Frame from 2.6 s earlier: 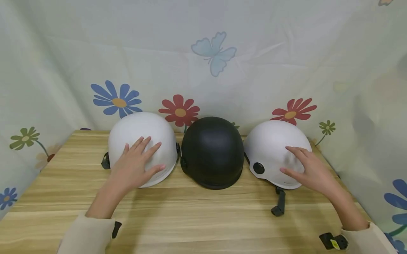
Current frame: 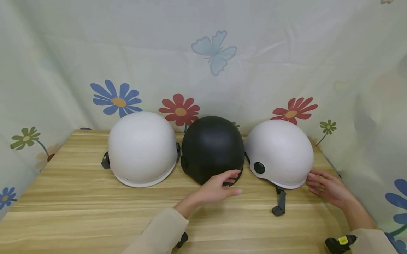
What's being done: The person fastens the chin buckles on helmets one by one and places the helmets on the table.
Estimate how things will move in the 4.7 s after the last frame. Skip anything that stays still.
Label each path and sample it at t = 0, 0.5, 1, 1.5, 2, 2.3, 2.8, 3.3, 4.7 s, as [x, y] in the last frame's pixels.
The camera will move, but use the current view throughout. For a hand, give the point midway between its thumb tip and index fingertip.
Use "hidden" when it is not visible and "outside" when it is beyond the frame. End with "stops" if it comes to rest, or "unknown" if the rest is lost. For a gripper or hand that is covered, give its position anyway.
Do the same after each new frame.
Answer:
left hand: [236, 179] [243, 177] [249, 175] [254, 172] [257, 169] [258, 170] unknown
right hand: [304, 172] [303, 173] [302, 174] [302, 173] [302, 173] [302, 172] [303, 171] [304, 170] [314, 165]

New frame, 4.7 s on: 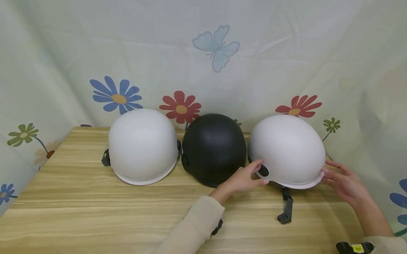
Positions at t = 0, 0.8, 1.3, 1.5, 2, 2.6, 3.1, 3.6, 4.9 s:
white helmet with black chin strap: [287, 151] [290, 149] [290, 148] [289, 148] [289, 149] [285, 152] [284, 154] [283, 154] [279, 153]
left hand: [260, 168] [258, 173] [256, 167] [257, 158] stops
right hand: [317, 165] [322, 159] [321, 156] [320, 156] [317, 156] [306, 158] [304, 160] [303, 160] [291, 165]

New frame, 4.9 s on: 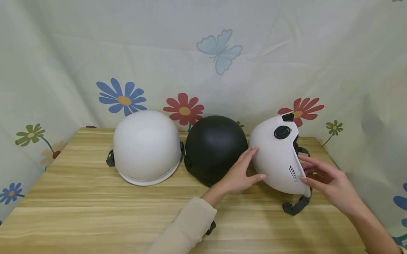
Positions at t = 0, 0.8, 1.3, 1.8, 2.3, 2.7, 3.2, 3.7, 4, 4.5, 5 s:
white helmet with black chin strap: [280, 155] [282, 154] [285, 154] [289, 156] [291, 157] [292, 157] stops
right hand: [293, 166] [287, 172] [284, 178] [281, 186] [280, 189] [281, 188] [282, 185] [298, 172] [312, 160] [321, 150] [319, 146]

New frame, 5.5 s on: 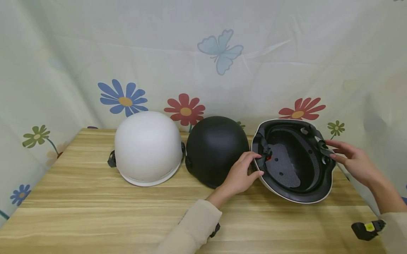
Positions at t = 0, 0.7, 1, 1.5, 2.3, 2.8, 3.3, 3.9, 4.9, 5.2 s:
right hand: [320, 145] [319, 146] [321, 147] [324, 147] [328, 150] [330, 153] [331, 159] [336, 164] [318, 176] [308, 184]

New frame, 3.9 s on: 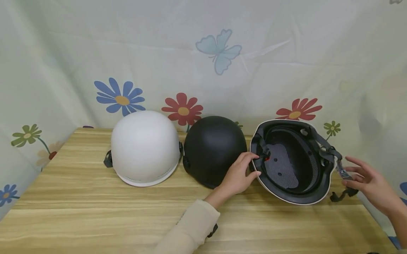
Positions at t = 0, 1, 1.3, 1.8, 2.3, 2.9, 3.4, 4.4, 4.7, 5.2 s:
right hand: [333, 164] [316, 176] [306, 184] [300, 182] [299, 185] [298, 187] [297, 185] stops

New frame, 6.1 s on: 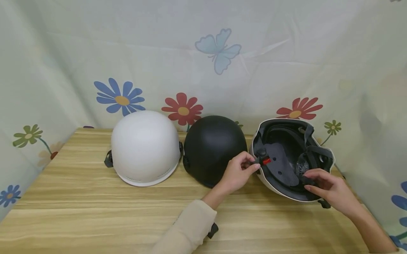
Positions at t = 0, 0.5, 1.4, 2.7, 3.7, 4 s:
left hand: [252, 164] [248, 159] [254, 160] [253, 157] [260, 158] [261, 159]
right hand: [297, 181] [298, 180] [300, 178] [296, 173] [289, 163] [287, 165]

